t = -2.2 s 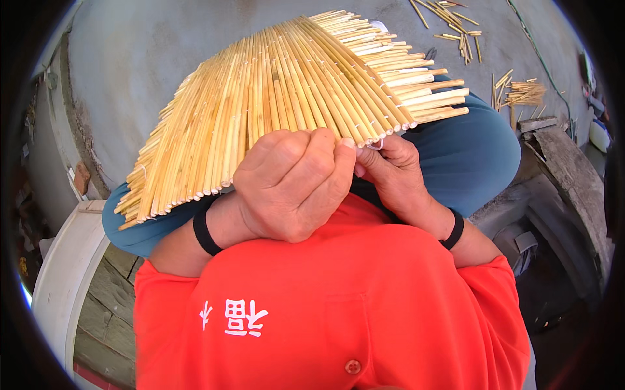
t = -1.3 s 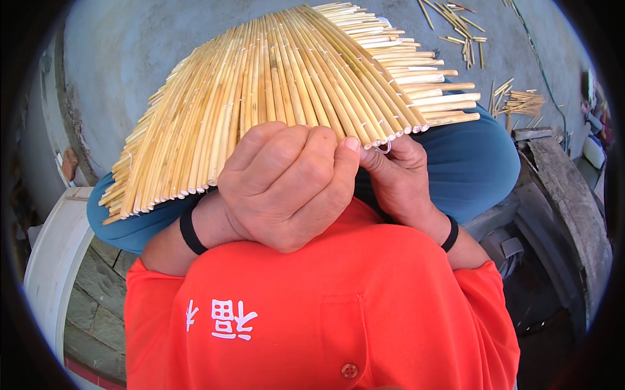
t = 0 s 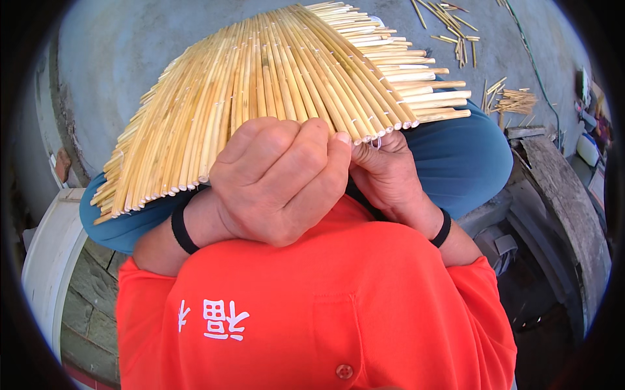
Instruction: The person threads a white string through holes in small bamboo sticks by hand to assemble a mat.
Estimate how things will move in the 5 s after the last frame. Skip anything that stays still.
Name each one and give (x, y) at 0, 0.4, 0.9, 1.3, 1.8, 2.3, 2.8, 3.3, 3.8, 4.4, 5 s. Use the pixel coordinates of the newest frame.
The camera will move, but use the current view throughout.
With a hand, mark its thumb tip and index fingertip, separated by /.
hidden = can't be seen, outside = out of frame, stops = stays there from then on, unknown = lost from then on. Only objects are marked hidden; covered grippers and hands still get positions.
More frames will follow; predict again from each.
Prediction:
bamboo stick mat: (273, 90) (271, 90) (269, 89) (273, 88) (277, 87) (274, 87) (273, 88) (274, 88) (277, 88) (230, 159) (168, 182)
white string with needle: (376, 144) (376, 144) (376, 141) (374, 138) (375, 142) (374, 142) (372, 144) (374, 145) (379, 142) (258, 166) (209, 206)
left hand: (325, 161)/(334, 138) (324, 165)/(336, 135) (323, 163)/(333, 135) (300, 143)/(339, 131) (305, 143)/(340, 134) (317, 149)/(336, 138) (323, 154)/(333, 134) (314, 144)/(341, 138) (314, 145)/(344, 138) (201, 145)/(212, 149) (175, 220)/(157, 230)
right hand: (347, 137)/(340, 125) (347, 138)/(341, 126) (349, 138)/(340, 121) (342, 134)/(333, 118) (345, 138)/(342, 116) (342, 135)/(337, 121) (342, 146)/(335, 141) (344, 143)/(334, 141) (348, 135)/(338, 136) (408, 217)/(409, 196) (210, 201)/(204, 197)

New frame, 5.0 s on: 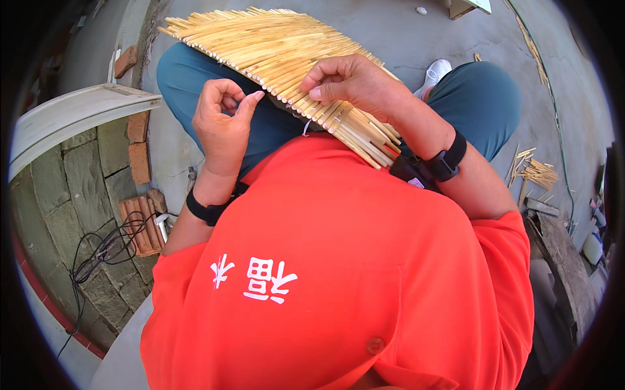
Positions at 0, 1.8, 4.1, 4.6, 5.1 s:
bamboo stick mat: (288, 58) (280, 56) (299, 65) (295, 63) (295, 60)
white string with needle: (305, 99) (312, 77) hidden hidden (366, 51)
left hand: (262, 97)/(242, 92) (293, 97)/(292, 115) (290, 99)/(299, 113) stops
right hand: (312, 93)/(305, 91) (315, 81)/(310, 73) unknown

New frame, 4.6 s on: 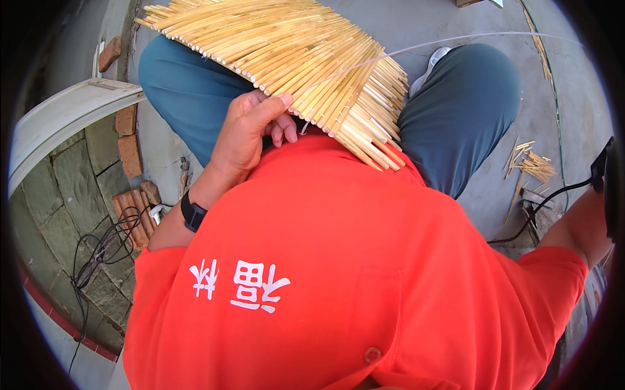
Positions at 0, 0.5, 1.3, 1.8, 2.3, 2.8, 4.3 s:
bamboo stick mat: (293, 54) (292, 51) (271, 41) (278, 47) (285, 49) (263, 30) (264, 38)
white string with needle: hidden (379, 47) (329, 46) (317, 78) (301, 80) (278, 82) (234, 73)
left hand: (285, 95)/(297, 108) (287, 98)/(293, 110) (286, 103)/(293, 117) (291, 104)/(294, 114) (284, 104)/(291, 111) (298, 112)/(299, 120) (299, 107)/(303, 117)

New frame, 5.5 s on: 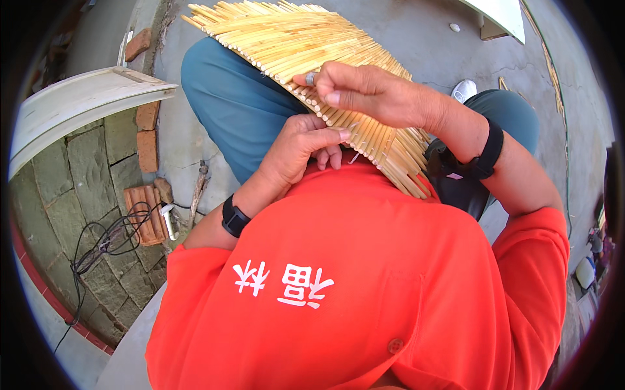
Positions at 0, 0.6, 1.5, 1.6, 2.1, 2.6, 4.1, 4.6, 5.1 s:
bamboo stick mat: (317, 63) (315, 67) (320, 74) (319, 73) (324, 78) (332, 83) (333, 84) (333, 84) (329, 79)
white string with needle: (337, 117) (361, 79) (368, 94) (369, 92) (373, 95) (368, 123) (363, 124) (360, 125) (360, 120)
left hand: (345, 130)/(340, 144) (342, 130)/(343, 141) (345, 134)/(344, 146) (345, 135)/(344, 147) (331, 119)/(337, 146) (335, 125)/(340, 147) stops
right hand: (326, 96)/(333, 98) (341, 117)/(345, 113) (360, 146)/(354, 141) (361, 149)/(353, 143) (374, 161)/(376, 157) (381, 104)/(380, 110) (381, 118)/(394, 116) (385, 125)/(392, 120) (376, 132)/(381, 125)

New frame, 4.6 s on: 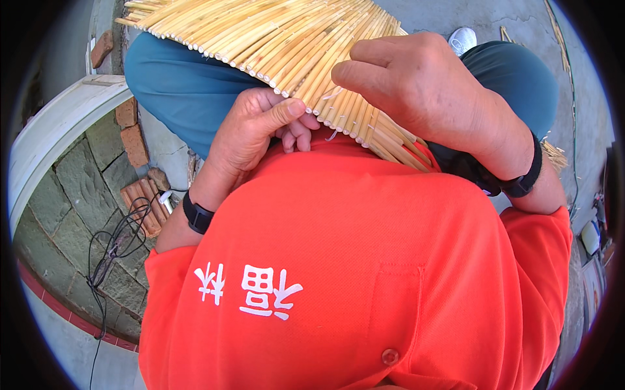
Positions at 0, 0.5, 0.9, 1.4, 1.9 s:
bamboo stick mat: (293, 47) (287, 43) (302, 48) (333, 59) (371, 47)
white string with needle: (330, 95) (331, 87) (332, 81) (372, 73) (436, 37)
left hand: (301, 99)/(312, 125) (303, 96)/(312, 123) (299, 89)/(294, 84) (323, 59)/(331, 51) (386, 25)/(385, 30)
right hand: (363, 91)/(372, 84) (351, 102)/(357, 92) (372, 71)/(368, 68) (380, 55)/(367, 49) (450, 24)/(440, 20)

